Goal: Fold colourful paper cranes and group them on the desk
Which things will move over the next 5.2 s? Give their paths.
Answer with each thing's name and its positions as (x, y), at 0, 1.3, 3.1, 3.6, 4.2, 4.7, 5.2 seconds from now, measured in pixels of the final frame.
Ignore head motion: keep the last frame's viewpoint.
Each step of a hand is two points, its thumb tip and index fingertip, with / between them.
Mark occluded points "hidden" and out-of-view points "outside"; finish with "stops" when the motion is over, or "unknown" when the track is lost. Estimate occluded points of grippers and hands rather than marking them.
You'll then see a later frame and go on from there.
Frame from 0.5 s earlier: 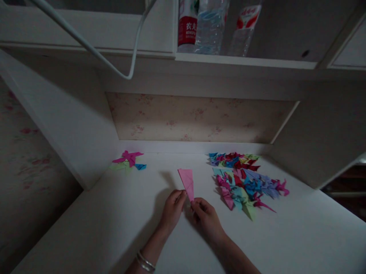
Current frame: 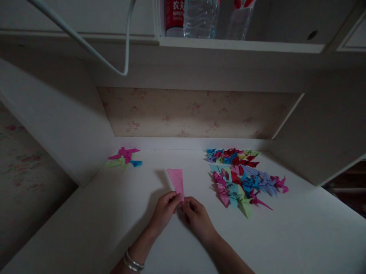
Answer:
light pink folded paper: (177, 182) (178, 187) hidden (256, 171) stops
left hand: (182, 195)/(180, 204) (186, 200)/(184, 208) (184, 199)/(185, 202) (184, 198)/(185, 201) (184, 201)/(185, 204) (183, 202)/(187, 205) (186, 206)/(190, 207)
right hand: (183, 201)/(181, 207) (187, 192)/(183, 195) unknown

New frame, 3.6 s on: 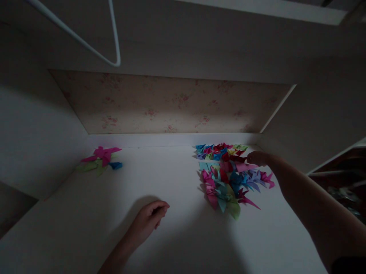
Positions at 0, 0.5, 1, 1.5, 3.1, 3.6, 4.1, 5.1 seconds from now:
large light green origami piece: (91, 166) (91, 166) (91, 166) (91, 166) hidden hidden (86, 157) (170, 216)
left hand: (167, 206)/(169, 208) (166, 211)/(169, 213) (166, 212)/(171, 213) (169, 216)/(174, 216) unknown
right hand: (248, 145)/(253, 157) (220, 177)/(217, 172) (171, 216)/(166, 217) (174, 220)/(171, 222) (177, 211)/(175, 217) (178, 209)/(176, 215) (176, 213)/(174, 218) (179, 210)/(179, 216)

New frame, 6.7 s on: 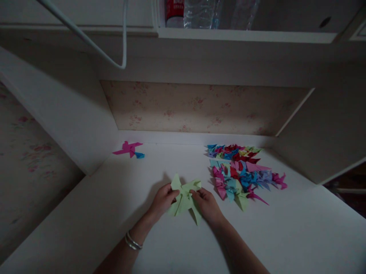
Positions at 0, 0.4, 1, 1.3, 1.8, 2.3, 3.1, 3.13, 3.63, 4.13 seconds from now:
large light green origami piece: (185, 196) (188, 196) (228, 219) (229, 227) (233, 227) (235, 222) stops
left hand: (181, 190)/(181, 190) (185, 195)/(185, 193) (227, 221)/(226, 217) (227, 223)/(226, 220) (229, 219)/(225, 232) (183, 192)/(182, 203) (172, 190)/(172, 198) (171, 189)/(172, 198) (170, 188)/(170, 196) (173, 190)/(170, 198)
right hand: (192, 190)/(190, 195) (212, 215)/(207, 214) outside outside outside (180, 239)/(175, 243) (164, 189)/(161, 188) (161, 186)/(158, 185) (145, 165)/(143, 158) (143, 162)/(142, 160)

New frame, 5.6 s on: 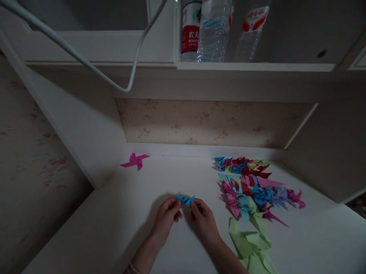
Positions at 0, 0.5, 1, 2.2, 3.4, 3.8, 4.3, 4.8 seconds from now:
small blue paper crane: (185, 200) (187, 204) (188, 204) (187, 205) (187, 206) (188, 206) (188, 206) (196, 203)
right hand: (192, 203)/(188, 205) (194, 204)/(191, 206) (196, 204)/(191, 205) (195, 205)/(191, 208) (194, 206)/(190, 209) (194, 206)/(190, 208) (193, 206)/(191, 210) (204, 203)/(203, 206)

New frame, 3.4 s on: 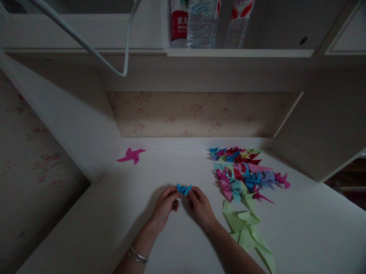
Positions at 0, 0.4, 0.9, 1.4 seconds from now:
small blue paper crane: (184, 190) (184, 189) (184, 189) (192, 185)
right hand: (190, 190)/(187, 194) (190, 190)/(187, 193) (189, 190)/(187, 195) (199, 187)/(198, 190)

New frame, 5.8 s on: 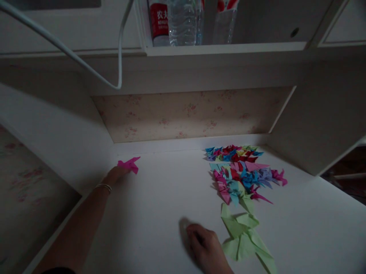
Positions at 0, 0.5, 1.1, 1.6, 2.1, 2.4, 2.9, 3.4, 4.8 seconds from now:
magenta origami pinwheel: hidden (149, 178) (184, 199) (182, 198) (183, 197) stops
right hand: (191, 232)/(185, 237) (184, 214)/(180, 213) (190, 198)/(185, 197) (190, 196)/(187, 194) (186, 203)/(186, 205) (186, 203)/(186, 207) (186, 202)/(185, 207) (186, 202)/(186, 208) (187, 200)/(188, 209)

